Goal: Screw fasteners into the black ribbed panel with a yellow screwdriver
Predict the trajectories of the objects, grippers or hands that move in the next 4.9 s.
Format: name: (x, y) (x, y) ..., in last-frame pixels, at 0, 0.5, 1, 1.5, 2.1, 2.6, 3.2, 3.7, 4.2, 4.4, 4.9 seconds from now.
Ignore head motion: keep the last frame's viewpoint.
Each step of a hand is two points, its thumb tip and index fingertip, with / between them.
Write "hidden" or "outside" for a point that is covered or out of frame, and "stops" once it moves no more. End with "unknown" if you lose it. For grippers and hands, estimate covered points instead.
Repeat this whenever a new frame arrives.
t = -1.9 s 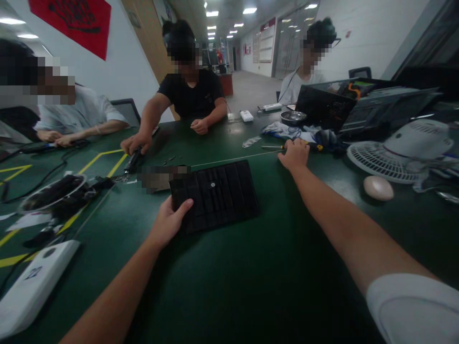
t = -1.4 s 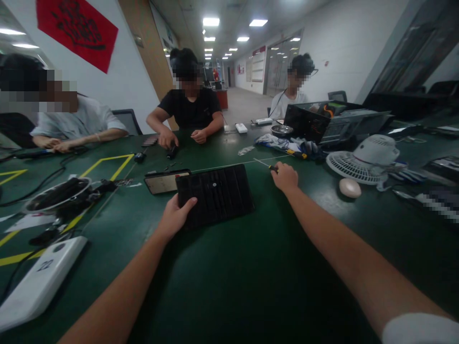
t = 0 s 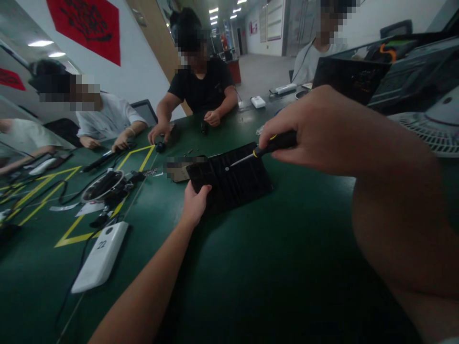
yellow and black screwdriver: (263, 151) (256, 154) (253, 156) (248, 156) (248, 155) (247, 156) (244, 156) (248, 155) stops
right hand: (271, 150)/(260, 151) (269, 152)/(256, 154) (256, 152)/(254, 158) (247, 155)/(247, 158) (248, 154)/(247, 156) (249, 153)/(250, 156) (251, 156)/(243, 155) (255, 155)/(246, 152) (252, 153)/(248, 151) (249, 151)/(245, 152) (252, 154)/(244, 152)

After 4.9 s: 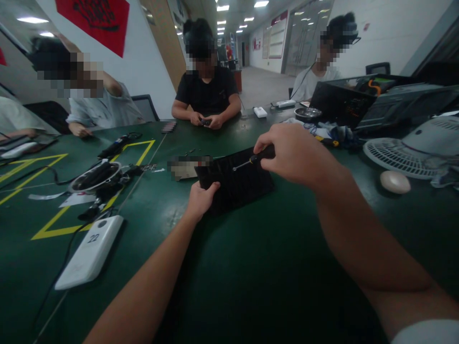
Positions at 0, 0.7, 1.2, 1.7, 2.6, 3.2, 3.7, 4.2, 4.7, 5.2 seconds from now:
right hand: (262, 159)/(254, 156) (263, 157)/(259, 155) (264, 160)/(254, 160) (264, 154)/(257, 154) (261, 155)/(256, 156) (260, 155)/(255, 157) (268, 160)/(256, 157) (265, 155)/(261, 152) (266, 159)/(257, 158) (272, 154)/(259, 155)

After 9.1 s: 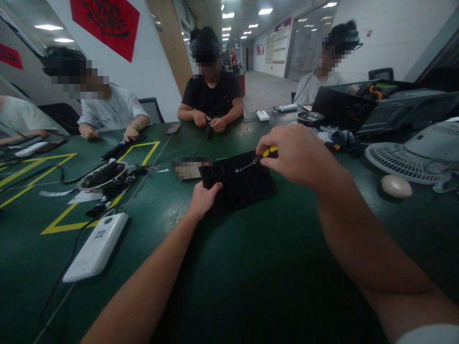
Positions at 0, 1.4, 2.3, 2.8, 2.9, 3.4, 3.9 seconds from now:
yellow and black screwdriver: (260, 159) (260, 158) (277, 112) (274, 153) (273, 158) (273, 165) (286, 152)
right hand: (264, 158)/(257, 156) (267, 159)/(258, 162) (281, 115)/(279, 115) unknown

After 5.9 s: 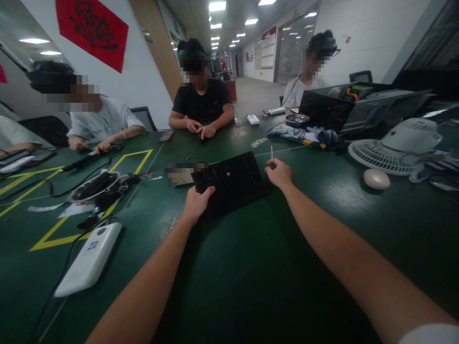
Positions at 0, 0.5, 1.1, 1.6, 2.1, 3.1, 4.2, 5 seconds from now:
yellow and black screwdriver: (273, 163) (272, 164) (276, 116) (268, 156) (264, 160) (252, 165) (250, 163) (252, 166)
right hand: (267, 170)/(266, 166) (267, 171)/(267, 165) (277, 131)/(275, 119) (269, 156)/(272, 150) (262, 160)/(264, 158) (255, 165)/(252, 162) (259, 161)/(248, 160) (255, 163)/(253, 164)

